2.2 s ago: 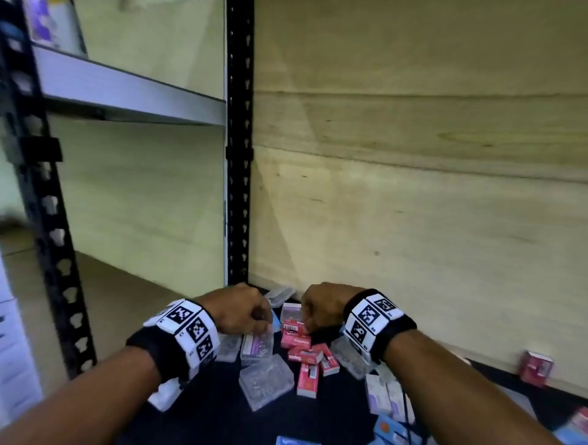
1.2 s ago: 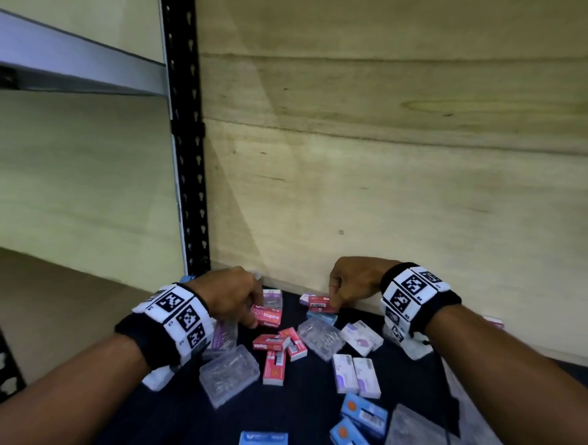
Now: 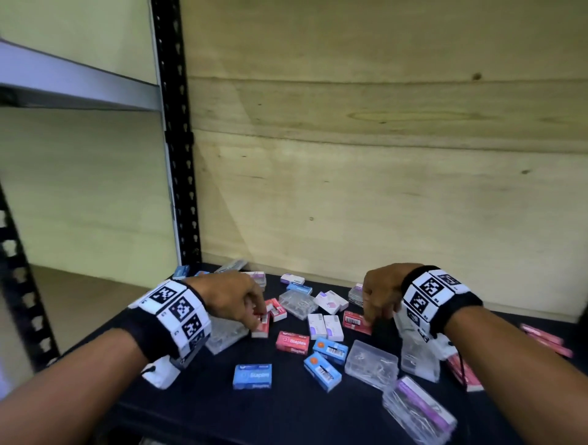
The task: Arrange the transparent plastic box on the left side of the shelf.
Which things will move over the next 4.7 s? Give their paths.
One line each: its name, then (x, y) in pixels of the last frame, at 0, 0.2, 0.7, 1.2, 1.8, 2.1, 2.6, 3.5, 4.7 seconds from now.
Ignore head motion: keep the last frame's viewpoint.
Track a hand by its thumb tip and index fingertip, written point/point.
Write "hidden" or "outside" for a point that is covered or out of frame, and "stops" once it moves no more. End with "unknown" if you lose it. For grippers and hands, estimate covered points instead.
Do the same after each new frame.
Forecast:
blue staples box: hidden hidden (198, 275) (200, 278) (196, 263) (253, 265) (382, 323) (379, 344) (379, 344)
blue staples box: (229, 290) (229, 290) (229, 290) (225, 289) (240, 270) (307, 266) (429, 308) (448, 335) hidden
clear plastic paper clip box: (231, 267) (231, 267) (231, 267) (231, 267) (231, 267) (231, 267) (231, 267) (231, 267) (218, 268)
left hand: (262, 329)/(265, 315) (231, 303)/(227, 294) (193, 279)/(186, 277) (201, 287)/(187, 281) (188, 258)/(184, 273) (246, 260)/(238, 275) (374, 315)/(374, 311) (334, 314)/(336, 302) (191, 278)/(177, 270)
right hand: (366, 322)/(373, 319) (330, 293)/(341, 290) (238, 284)/(228, 273) (230, 299)/(216, 282) (248, 278)/(237, 260) (313, 280)/(305, 258) (433, 325)/(427, 297) (382, 303)/(383, 288) (223, 284)/(220, 267)

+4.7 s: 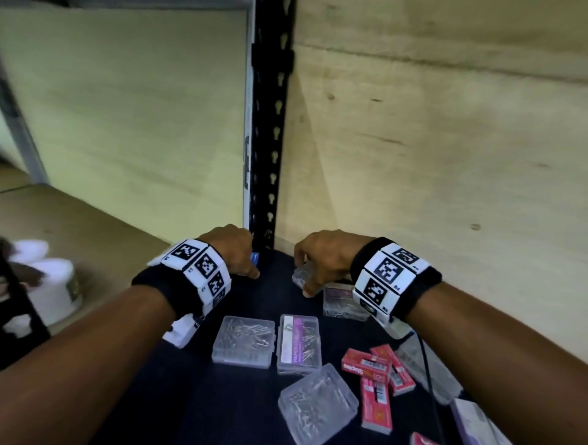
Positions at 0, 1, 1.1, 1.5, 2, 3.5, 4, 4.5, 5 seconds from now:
blue staples box: (254, 260) (416, 412) (426, 428) (429, 438) (423, 428) stops
clear plastic paper clip box: (302, 274) (334, 300) (334, 300) (334, 300) (334, 291) (311, 279) (313, 275) (310, 261) (310, 265)
clear plastic paper clip box: (345, 302) (345, 302) (345, 302) (345, 302) (345, 302) (369, 292) (366, 292) (360, 288) (359, 288)
left hand: (261, 275)/(244, 258) (404, 435)/(412, 391) outside/(427, 407) outside/(436, 406) (326, 309)/(313, 295) (301, 264)/(305, 269) (300, 281)/(309, 260) (311, 257)/(324, 249) (305, 259)/(325, 245)
right hand: (305, 295)/(301, 265) (456, 361)/(454, 333) (475, 379)/(470, 348) (488, 400)/(476, 361) (404, 339)/(399, 308) (374, 292)/(398, 280) (380, 292)/(381, 274) (372, 288)/(373, 270) (371, 287)/(371, 269)

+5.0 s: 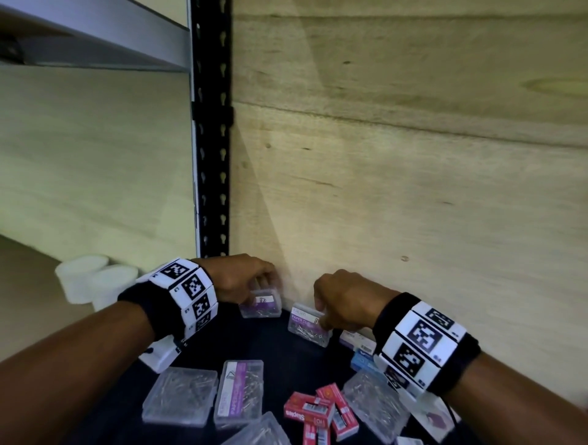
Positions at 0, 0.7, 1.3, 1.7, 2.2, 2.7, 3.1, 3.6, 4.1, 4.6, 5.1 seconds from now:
clear plastic paper clip box: (311, 325) (294, 317) (299, 309) stops
clear plastic paper clip box: (180, 396) (180, 396) (189, 391) (225, 349) (228, 340) (243, 325) (243, 331) stops
clear plastic paper clip box: (239, 393) (239, 393) (245, 378) (288, 353) (298, 348) (295, 341) stops
clear plastic paper clip box: (259, 432) (259, 432) (259, 432) (259, 432) (259, 432) (259, 432) (259, 432) (250, 441) (239, 403) (221, 372) (221, 356)
clear plastic paper clip box: (376, 406) (376, 406) (376, 406) (376, 406) (376, 406) (376, 406) (375, 406) (373, 394) (336, 368) (286, 374) (283, 369)
left hand: (255, 299)/(276, 282) (238, 321)/(247, 302) (183, 411)/(205, 360) (230, 333)/(229, 337) (217, 348)/(227, 325) (233, 332)/(239, 298) (269, 438)/(252, 394) outside/(254, 440) (232, 398)/(235, 412) (207, 388)/(217, 364) (204, 369)/(221, 329)
right hand: (319, 323)/(321, 305) (288, 329)/(289, 300) (243, 422)/(243, 356) (288, 363)/(296, 317) (309, 352)/(316, 327) (307, 347)/(320, 317) (358, 400)/(388, 389) (389, 434)/(405, 413) (340, 342)/(355, 375) (290, 355)/(313, 382) (292, 359)/(305, 365)

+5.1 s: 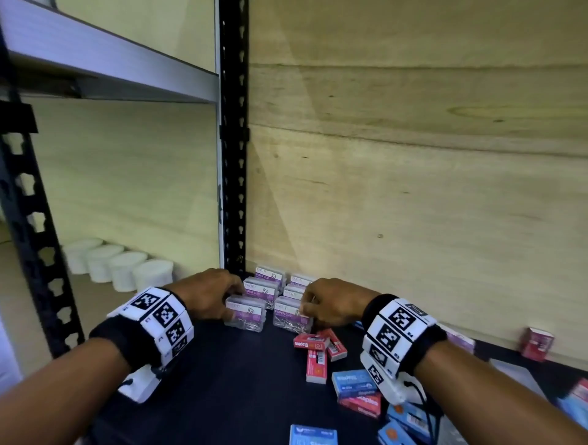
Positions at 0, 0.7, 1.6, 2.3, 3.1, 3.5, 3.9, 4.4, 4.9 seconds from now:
clear plastic paper clip box: (245, 313) hidden (254, 302) stops
clear plastic paper clip box: (292, 315) (311, 307) stops
red staples box: (311, 341) (315, 342) (351, 346) stops
red staples box: (333, 344) (333, 344) (380, 347) (384, 352) stops
small white and purple box: (344, 302) (344, 302) (344, 302) (347, 304) (348, 311) (365, 306) (421, 313) (468, 330) (558, 363)
blue staples box: (355, 318) (355, 318) (355, 318) (352, 321) (402, 323) (443, 325) (507, 354) (517, 363) (517, 363)
left hand: (235, 317)/(244, 292) (305, 347)/(310, 332) (351, 350)/(348, 338) (345, 304)/(345, 295) (348, 311)/(357, 299) (368, 309)/(368, 296) (434, 318)/(433, 308) (487, 337)/(485, 312) (557, 377)/(552, 333)
right hand: (298, 307)/(308, 315) (348, 360)/(324, 326) (387, 362)/(395, 350) (367, 330)/(376, 319) (419, 328)/(420, 316) (461, 332)/(463, 323) (530, 364)/(537, 354) (521, 335)/(537, 349) (573, 352)/outside

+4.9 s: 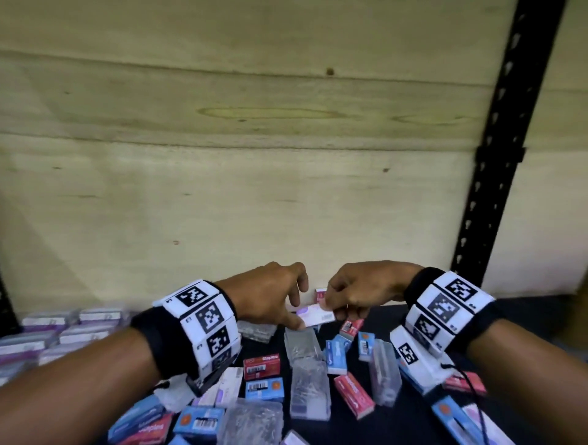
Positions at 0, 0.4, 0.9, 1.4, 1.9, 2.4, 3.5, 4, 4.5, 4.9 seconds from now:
clear plastic paper clip box: (20, 351) (20, 351) (20, 351) (20, 351) (20, 351) (20, 351) (20, 351) (20, 351) outside outside
clear plastic paper clip box: (62, 352) (62, 352) (62, 352) hidden hidden hidden hidden (75, 359) stops
small white and purple box: (314, 315) (384, 312) (389, 314) (389, 318) (390, 324) hidden hidden hidden hidden hidden
clear plastic paper clip box: (302, 344) (302, 344) (304, 342) (288, 322) (241, 334) (64, 388) outside outside outside outside
clear plastic paper clip box: (385, 372) (385, 372) (385, 372) (386, 378) (335, 337) (162, 347) (53, 394) (57, 393) (57, 393) (45, 395)
left hand: (307, 328)/(307, 292) (293, 330)/(316, 321) (288, 351)/(320, 331) (292, 336)/(286, 305) (242, 314)/(232, 332) (62, 357)/(48, 376) outside outside outside outside
right hand: (321, 303)/(332, 314) (391, 302)/(406, 314) (385, 305)/(406, 315) (366, 367)/(396, 366) (329, 337)/(326, 311) (147, 347)/(153, 315) (34, 397)/(35, 366) (69, 358)/(67, 348) (54, 351)/(66, 346) (42, 389)/(68, 371)

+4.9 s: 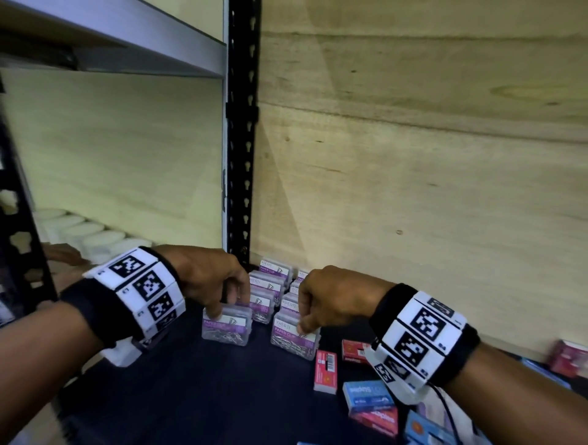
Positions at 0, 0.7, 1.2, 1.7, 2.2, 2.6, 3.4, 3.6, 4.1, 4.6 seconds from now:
clear plastic paper clip box: (227, 325) (240, 322) stops
clear plastic paper clip box: outside outside outside outside outside outside (426, 390) (365, 363) (216, 344) (222, 336)
clear plastic paper clip box: outside outside outside outside outside outside (546, 428) (462, 390) (289, 354) (281, 355)
left hand: (220, 318)/(247, 303) (317, 329)/(325, 311) outside outside outside/(510, 433) outside/(507, 421) (437, 399)/(441, 373) (369, 371)/(379, 351) (202, 345)/(221, 322) (209, 337)/(225, 319)
right hand: (295, 330)/(306, 321) (391, 341)/(398, 331) outside/(585, 436) outside outside (568, 438)/outside outside (488, 406)/(492, 395) (298, 361)/(318, 352) (288, 359)/(314, 356)

